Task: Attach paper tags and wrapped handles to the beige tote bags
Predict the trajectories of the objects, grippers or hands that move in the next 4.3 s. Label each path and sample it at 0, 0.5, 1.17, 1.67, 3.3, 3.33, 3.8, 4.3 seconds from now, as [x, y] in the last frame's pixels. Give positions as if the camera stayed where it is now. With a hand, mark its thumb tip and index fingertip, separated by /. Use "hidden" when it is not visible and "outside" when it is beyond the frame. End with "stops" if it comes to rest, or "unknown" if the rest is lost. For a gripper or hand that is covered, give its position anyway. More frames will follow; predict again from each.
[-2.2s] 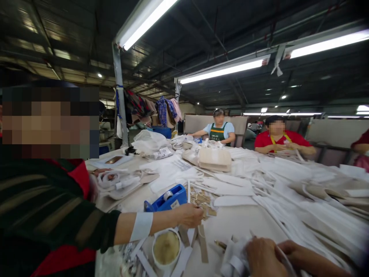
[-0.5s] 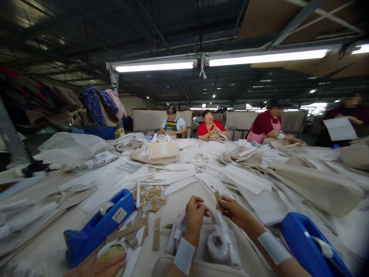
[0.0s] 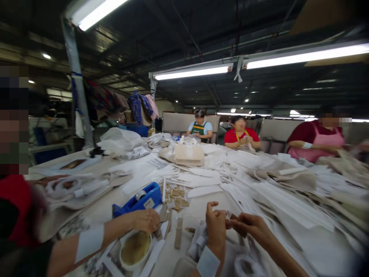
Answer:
beige tote bag with wrapped handles: [228, 266] [207, 248] outside outside outside outside hidden hidden
small brown tag: [229, 221] [239, 220] [254, 220] [259, 222] hidden hidden hidden hidden
left hand: [225, 212]/[218, 204] [236, 220]/[233, 211] [233, 228]/[241, 224] [238, 236]/[248, 233] [224, 215]/[224, 218] unknown

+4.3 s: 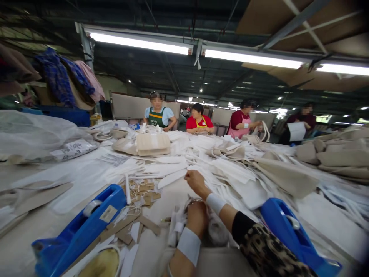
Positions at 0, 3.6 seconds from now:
right hand: [185, 179]/[186, 179] outside

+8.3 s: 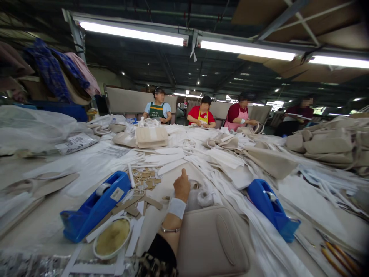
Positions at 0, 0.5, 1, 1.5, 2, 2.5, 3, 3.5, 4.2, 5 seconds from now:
beige tote bag with wrapped handles: [208, 235] [209, 232] [206, 211] [207, 227] [204, 225] [206, 238] [207, 242] [200, 244] stops
translucent white wrapping strip: hidden hidden hidden [197, 182] [195, 195] [198, 215] [200, 239] [197, 236] [200, 246] [199, 238]
left hand: [186, 176]/[185, 173] [190, 177]/[192, 170] [192, 173]/[193, 169] [196, 174]/[196, 169] [196, 172]/[197, 179] [197, 187]/[198, 190] [197, 189]/[198, 190] [196, 200]/[201, 192] [197, 204]/[202, 194] [198, 255]/[208, 242]

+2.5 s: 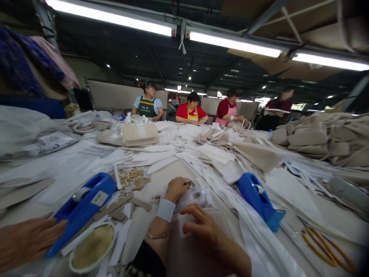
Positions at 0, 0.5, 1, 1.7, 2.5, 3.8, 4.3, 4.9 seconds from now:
beige tote bag with wrapped handles: [196, 239] [197, 242] [190, 246] stops
translucent white wrapping strip: [187, 215] [190, 241] [186, 238] [189, 249] [187, 235] outside outside outside
left hand: [187, 186]/[188, 189] [187, 187]/[188, 188] [186, 199]/[191, 191] [187, 204]/[192, 193] [187, 259]/[197, 244] outside/[200, 249] [192, 276]/[198, 250] [189, 274]/[197, 249]
right hand: [193, 229]/[181, 238] [195, 228]/[181, 227] [190, 239]/[181, 238] [199, 264]/[183, 254] outside/[187, 267] outside unknown

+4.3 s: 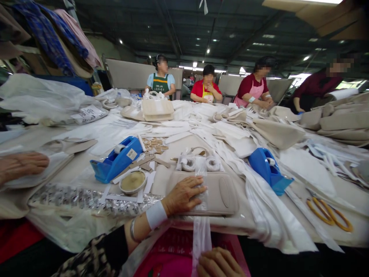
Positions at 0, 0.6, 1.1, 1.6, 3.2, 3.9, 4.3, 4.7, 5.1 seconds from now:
translucent white wrapping strip: [201, 219] [200, 199] [193, 171] [200, 170] [203, 172] stops
left hand: [202, 203]/[208, 190] [200, 202]/[207, 189] [194, 193]/[199, 180] [201, 199]/[204, 183] unknown

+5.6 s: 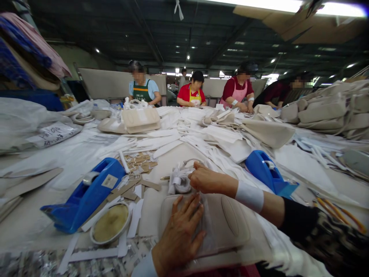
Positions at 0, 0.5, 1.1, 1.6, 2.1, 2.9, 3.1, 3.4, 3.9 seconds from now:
beige tote bag with wrapped handles: [202, 218] [202, 218] [202, 218] [200, 209] [200, 212] [213, 204] [209, 214] [212, 217] [210, 202]
translucent white wrapping strip: [200, 215] [200, 215] [200, 215] [206, 208] [207, 214] [204, 215] [203, 215] [203, 216] [207, 196]
left hand: [201, 234]/[206, 209] [200, 233]/[208, 209] [199, 235]/[207, 211] [180, 210]/[185, 197] [174, 200]/[169, 188] [211, 163]/[210, 168] [209, 165]/[208, 169] [209, 164]/[208, 169] [208, 168]/[212, 166]
right hand: [196, 185]/[200, 189] [193, 186]/[197, 187] [206, 159]/[205, 159] [221, 195]/[223, 181] [223, 199]/[226, 187] outside/[349, 173] unknown

